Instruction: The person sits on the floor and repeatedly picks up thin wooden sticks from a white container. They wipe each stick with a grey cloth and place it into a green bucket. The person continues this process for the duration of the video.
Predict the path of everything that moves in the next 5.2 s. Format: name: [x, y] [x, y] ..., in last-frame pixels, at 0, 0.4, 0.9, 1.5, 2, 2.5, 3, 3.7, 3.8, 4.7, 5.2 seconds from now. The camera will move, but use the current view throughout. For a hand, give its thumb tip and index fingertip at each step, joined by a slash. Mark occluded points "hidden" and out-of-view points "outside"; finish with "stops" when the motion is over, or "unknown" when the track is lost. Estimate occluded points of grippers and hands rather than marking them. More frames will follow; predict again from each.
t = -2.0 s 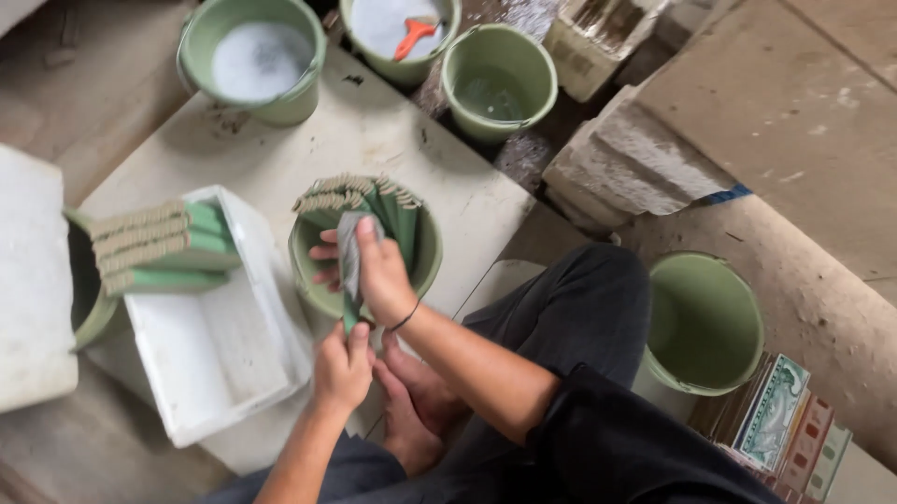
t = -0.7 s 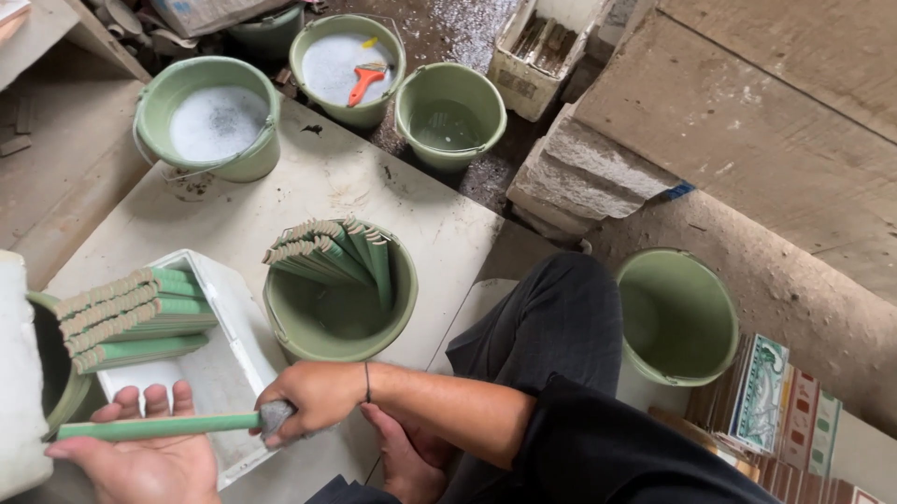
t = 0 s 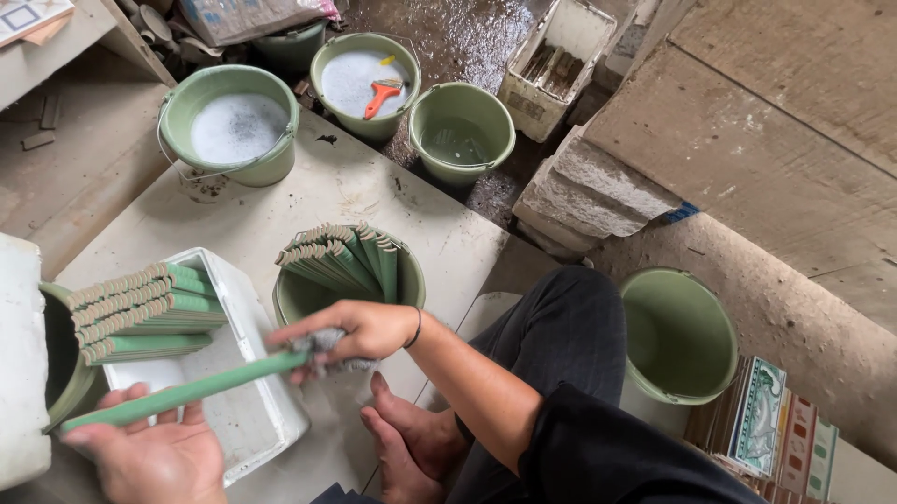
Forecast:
grey cloth: [327, 350] [320, 310] [351, 297] [308, 326] [299, 380] [316, 325] [318, 321] [419, 221] [414, 222] [405, 228] [335, 294]
thin green and tan stick: [193, 391] [329, 350] [346, 308] [293, 323] [195, 407] [126, 374] [175, 342] hidden hidden hidden hidden
thin green and tan stick: hidden hidden hidden hidden hidden hidden hidden hidden hidden [352, 290] [319, 323]
left hand: [66, 440]/[120, 398] [363, 393]/[384, 378] [364, 372]/[358, 351] [309, 367]/[307, 352] [86, 406]/[95, 403] [113, 368]/[109, 358] [152, 352]/[163, 355] [332, 295]/[328, 296] [363, 285]/[345, 248] [349, 292]/[344, 289] [360, 373]/[363, 370]
right hand: [317, 361]/[267, 343] [299, 304]/[285, 286] [334, 263]/[329, 256] [268, 342]/[272, 345] [295, 407]/[268, 384] [305, 340]/[287, 316] [304, 336]/[288, 310] [435, 194]/[417, 180] [426, 196]/[411, 185] [412, 199]/[397, 187] [341, 263]/[301, 285]

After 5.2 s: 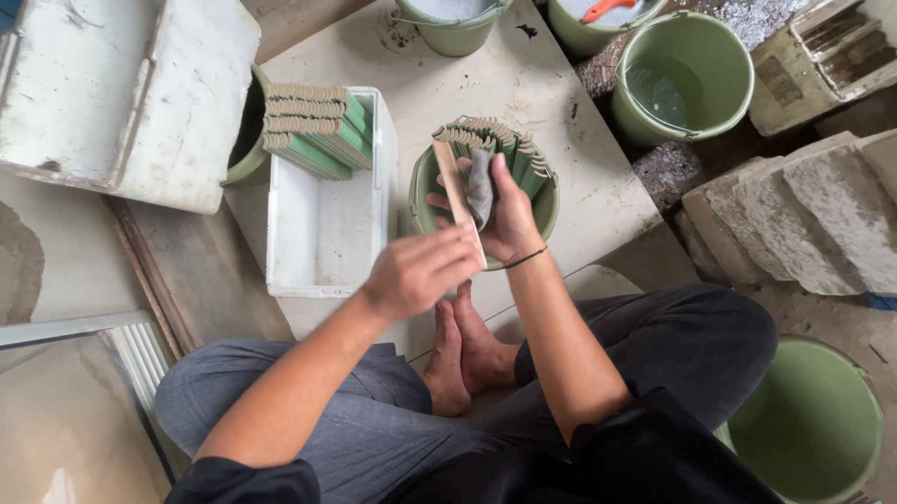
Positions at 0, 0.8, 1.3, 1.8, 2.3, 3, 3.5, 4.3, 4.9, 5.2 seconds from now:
grey cloth: [479, 186] [517, 176] [543, 161] [524, 173] [493, 198] [473, 185] [492, 193] [444, 203] [380, 272] [399, 247]
thin green and tan stick: [458, 204] [488, 227] [451, 190] [466, 200] [457, 200] [455, 209] [483, 229] [453, 187] [351, 234] [266, 226]
left hand: [477, 269]/[480, 267] [471, 288]/[468, 266] [437, 242]/[446, 268] [449, 251]/[458, 273] [447, 247]/[459, 268] [451, 247]/[464, 262] [471, 268]/[472, 292] [453, 249]/[453, 241] [318, 194]/[349, 201] [186, 191]/[228, 179]
right hand: [501, 159]/[453, 163] [521, 151]/[502, 154] [592, 134]/[535, 117] [512, 152]/[527, 151] [484, 177]/[524, 184] [501, 164]/[524, 134] [517, 152]/[484, 170] [455, 173]/[437, 160] [362, 267]/[365, 252] [391, 270]/[388, 230]

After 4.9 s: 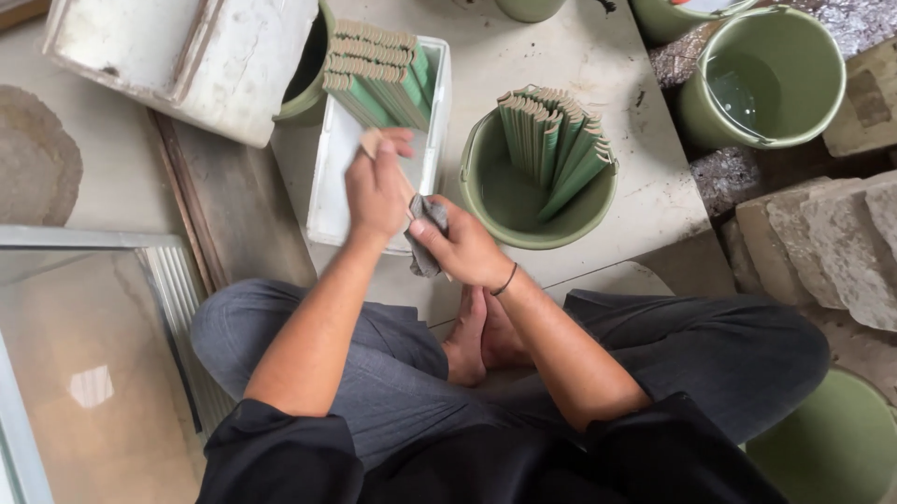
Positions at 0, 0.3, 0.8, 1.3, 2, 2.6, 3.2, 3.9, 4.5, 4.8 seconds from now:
grey cloth: [426, 232] [450, 210] [434, 210] [522, 181] [523, 174] [667, 128] [669, 122] [528, 160] [553, 137] [505, 158]
thin green and tan stick: [405, 189] [324, 166] [409, 165] [321, 101] [368, 112] hidden hidden hidden hidden hidden
thin green and tan stick: hidden hidden hidden hidden hidden hidden [542, 178] [552, 118] [549, 139] [519, 132]
left hand: [382, 141]/[409, 154] [253, 116]/[294, 111] [384, 138]/[384, 127] [273, 66]/[260, 59] [373, 101]/[352, 98] [405, 105]/[390, 104] [546, 172]/[539, 164] [529, 212]/[542, 210] [501, 207]/[480, 228] [498, 201]/[485, 219]
right hand: [411, 224]/[413, 210] [439, 232]/[440, 191] [447, 223]/[432, 171] [511, 168]/[511, 150] [515, 168]/[516, 147] [729, 107]/[688, 107] [727, 117]/[687, 105] [536, 148]/[531, 148] [617, 133]/[577, 103] [510, 158]/[535, 124]

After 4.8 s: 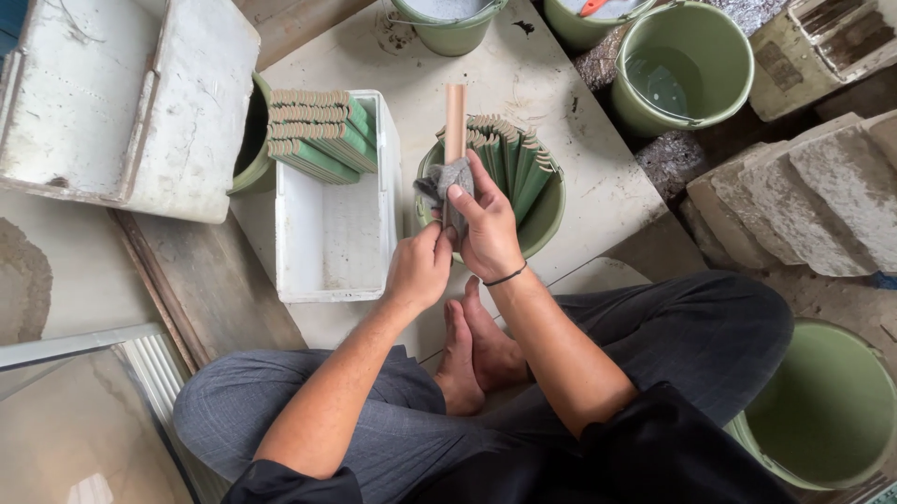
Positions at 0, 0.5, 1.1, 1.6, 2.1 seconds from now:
grey cloth: [448, 190] [515, 164] [571, 153] [455, 180] [428, 237]
thin green and tan stick: [454, 165] [509, 215] [529, 218] [461, 176] [397, 194]
left hand: [448, 233]/[441, 252] [489, 281]/[471, 291] [485, 283]/[468, 290] [457, 248]/[444, 262] [371, 191]/[369, 175]
right hand: [452, 190]/[470, 154] [541, 147]/[551, 128] [601, 134]/[593, 118] [454, 181]/[466, 145] [419, 237]/[416, 209]

